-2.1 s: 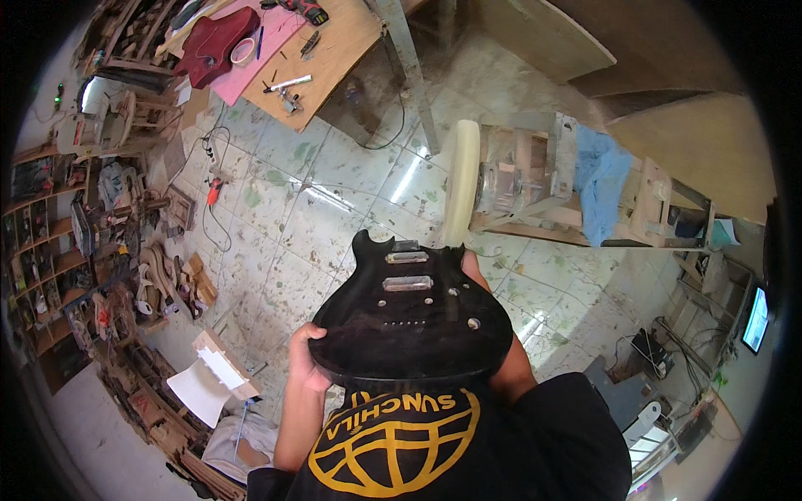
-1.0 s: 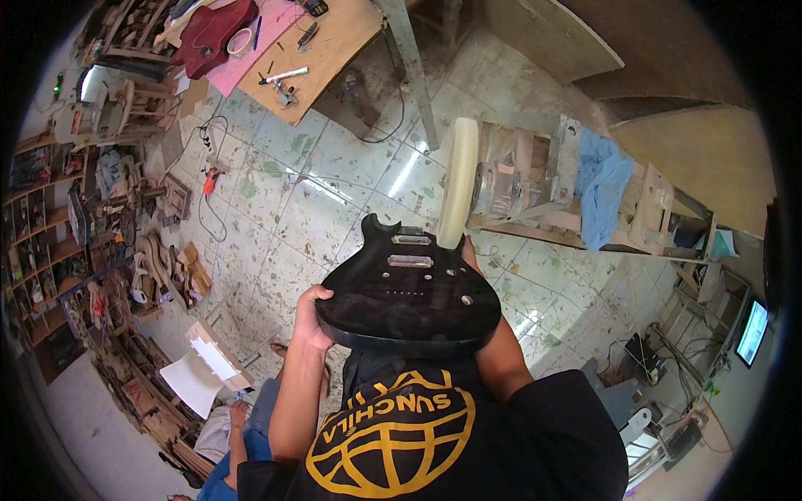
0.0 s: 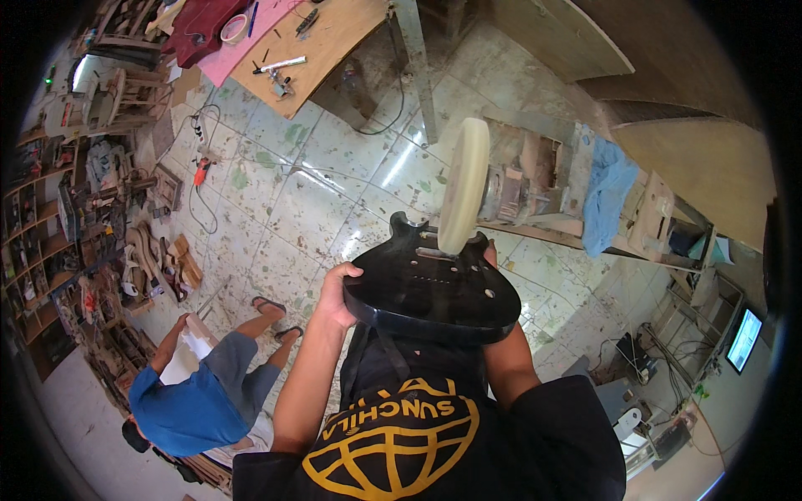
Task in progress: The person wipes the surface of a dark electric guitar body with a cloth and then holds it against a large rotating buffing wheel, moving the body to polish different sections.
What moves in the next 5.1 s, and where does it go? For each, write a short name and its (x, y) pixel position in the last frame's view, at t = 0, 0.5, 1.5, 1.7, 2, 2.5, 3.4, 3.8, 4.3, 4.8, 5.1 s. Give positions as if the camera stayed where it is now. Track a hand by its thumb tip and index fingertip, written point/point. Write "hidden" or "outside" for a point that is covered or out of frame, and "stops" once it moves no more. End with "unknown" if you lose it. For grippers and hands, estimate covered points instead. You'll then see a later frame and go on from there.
black electric guitar body: (432, 279) (445, 283) (453, 283) (436, 280) (417, 279) (402, 289) (426, 301) (431, 301) (440, 304) (447, 303) (450, 307)
left hand: (358, 269)/(382, 263) (373, 271)/(397, 267) (381, 267)/(406, 264) (360, 270)/(385, 266) (336, 273)/(360, 268) (317, 288)/(343, 279) (337, 299)/(362, 290) (345, 297)/(372, 287) (359, 294)/(386, 284) (370, 293)/(397, 284) (372, 296)/(401, 288)
right hand: (487, 233)/(462, 231) (494, 239)/(473, 239) (511, 242)/(487, 243) (496, 235)/(470, 232) (474, 234)/(451, 230) (458, 234)/(443, 233) (481, 242)/(465, 242) (482, 246)/(468, 247) (483, 256)/(477, 259) (481, 265)/(489, 261) (479, 273)/(483, 257)

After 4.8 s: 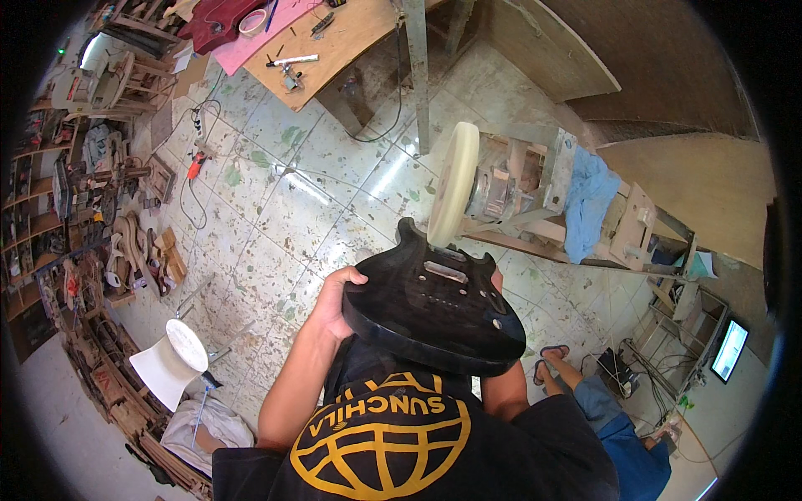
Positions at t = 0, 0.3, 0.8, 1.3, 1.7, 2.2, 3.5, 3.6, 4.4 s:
black electric guitar body: (435, 298) (437, 301) (434, 310) (431, 326) (439, 310) (450, 323) (447, 348) (447, 346) (433, 295)
left hand: (363, 276)/(389, 271) (365, 279)/(393, 275) (353, 290)/(382, 285) (344, 310)/(374, 305) (359, 291)/(386, 287) (370, 304)/(400, 298) (356, 342)/(386, 333) (357, 339)/(387, 330) (365, 246)/(385, 251)
right hand: (467, 267)/(475, 263) (466, 273)/(470, 260) (476, 269)/(472, 261) (484, 269)/(477, 263) (490, 270)/(482, 264) (503, 274)/(496, 270) (530, 290)/(510, 282) (530, 289)/(510, 281) (511, 275)/(491, 268)

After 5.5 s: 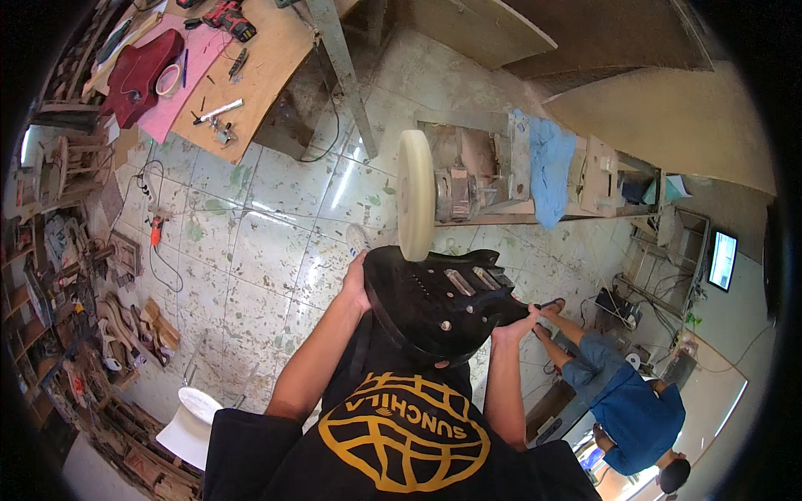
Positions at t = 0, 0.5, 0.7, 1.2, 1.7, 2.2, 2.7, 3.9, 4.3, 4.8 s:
black electric guitar body: (441, 299) (456, 298) (462, 295) (466, 284) (457, 275) (455, 272) (458, 274) (415, 266) (403, 271) (392, 272)
left hand: (368, 250)/(397, 252) (394, 260)/(426, 265) (394, 267)/(433, 276) (404, 258)/(433, 261) (392, 255)/(418, 260) (386, 259)/(419, 259) (388, 256)/(416, 255) (341, 251)/(365, 248) (327, 258)/(352, 256) (309, 261)/(335, 258)
right hand: (534, 303)/(518, 295) (545, 319)/(535, 307) (547, 318)/(537, 310) (548, 307)/(538, 303) (535, 293)/(530, 293) (535, 288)/(528, 287) (533, 296)/(527, 294) (514, 305)/(493, 278) (502, 263)/(475, 239) (497, 261)/(469, 238)

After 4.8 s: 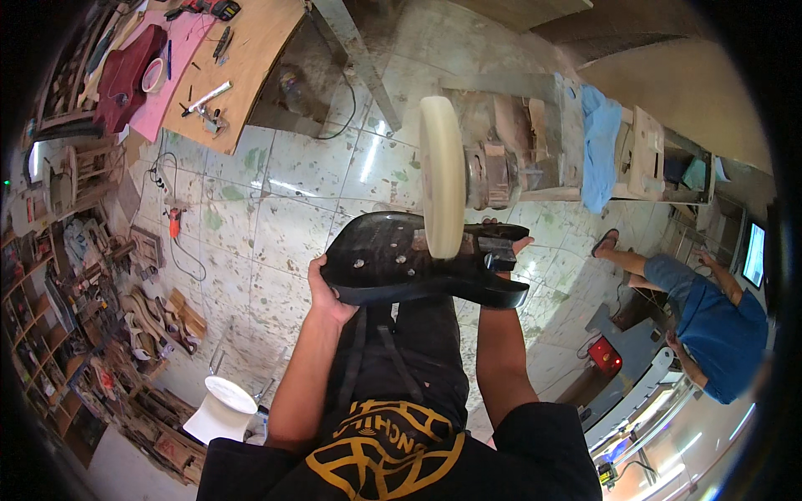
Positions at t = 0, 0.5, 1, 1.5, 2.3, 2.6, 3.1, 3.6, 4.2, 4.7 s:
black electric guitar body: (420, 262) (410, 272) (424, 285) (457, 278) (497, 285) (501, 290) (457, 288) (416, 288) (436, 302) (474, 318)
left hand: (323, 255)/(353, 249) (307, 270)/(337, 261) (300, 281)/(349, 275) (342, 251)/(389, 253) (406, 238)/(441, 246) (413, 240)/(447, 248) (353, 252)/(392, 253) (299, 264)/(338, 261) (320, 269)/(364, 271) (374, 256)/(416, 267)
right hand: (537, 247)/(505, 220) (536, 261)/(502, 236) (558, 276)/(524, 249) (582, 287)/(553, 256) (607, 321)/(583, 290) (611, 331)/(586, 295) (577, 312)/(549, 279) (555, 305)/(520, 273) (574, 324)/(548, 284) (575, 352)/(532, 331)

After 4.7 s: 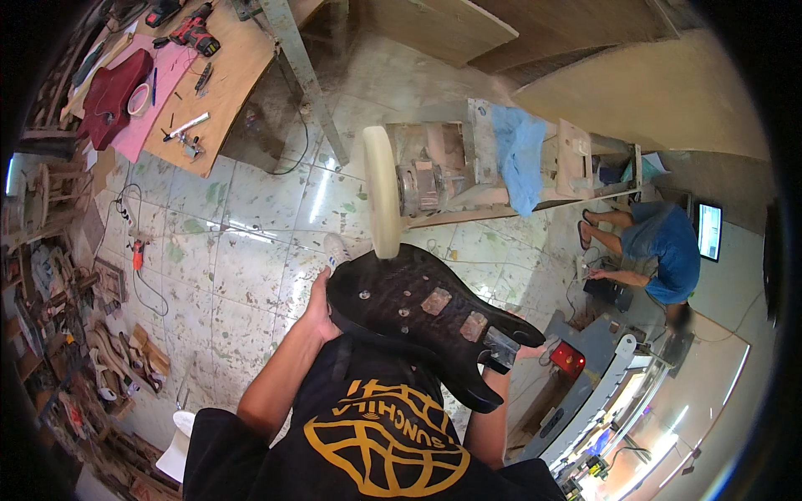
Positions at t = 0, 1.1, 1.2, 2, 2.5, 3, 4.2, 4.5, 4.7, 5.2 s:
black electric guitar body: (424, 317) (398, 299) (395, 299) (419, 329) (492, 322) (517, 294) (498, 295) (498, 294) (499, 297) (550, 314)
white power plug with cord: hidden hidden hidden hidden hidden (609, 284) (568, 263) (567, 265) (569, 262) hidden
left hand: (329, 266)/(367, 275) (297, 262)/(331, 267) (294, 260)/(327, 266) (359, 303)/(375, 302) (474, 306)/(481, 295) (508, 279)/(508, 270) (519, 290)/(502, 294) (520, 297)/(504, 300) (521, 304)/(505, 307) (548, 336)/(540, 328)
right hand: (526, 340)/(481, 328) (516, 323)/(493, 295) (515, 323)/(491, 296) (499, 349)/(473, 328) (522, 373)/(506, 369) (548, 315)/(541, 318) (565, 265)/(566, 267) (564, 267)/(566, 269) (564, 267)/(565, 269) (554, 290)/(540, 293)

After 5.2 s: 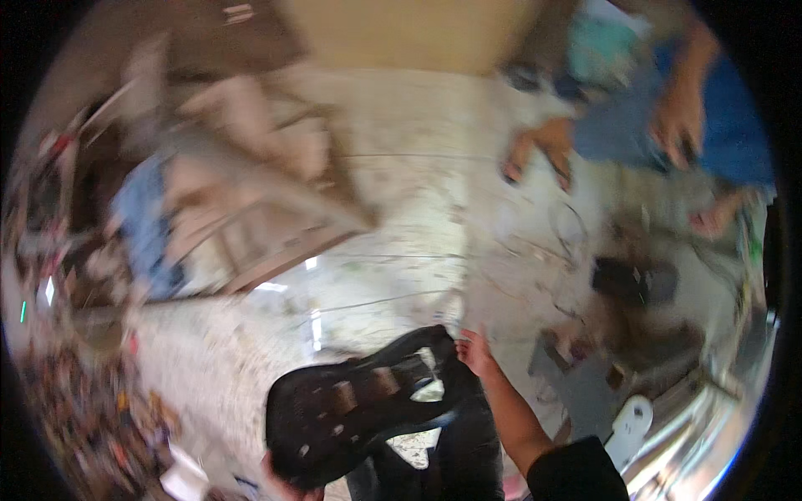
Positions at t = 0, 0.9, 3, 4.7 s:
black electric guitar body: (353, 407) (185, 447) (170, 360) (145, 367)
left hand: (267, 452)/(288, 434) (163, 465)/(174, 449) (145, 330)/(154, 330) (116, 354)/(120, 349)
right hand: (481, 324)/(459, 331) (216, 378)/(183, 376) unknown

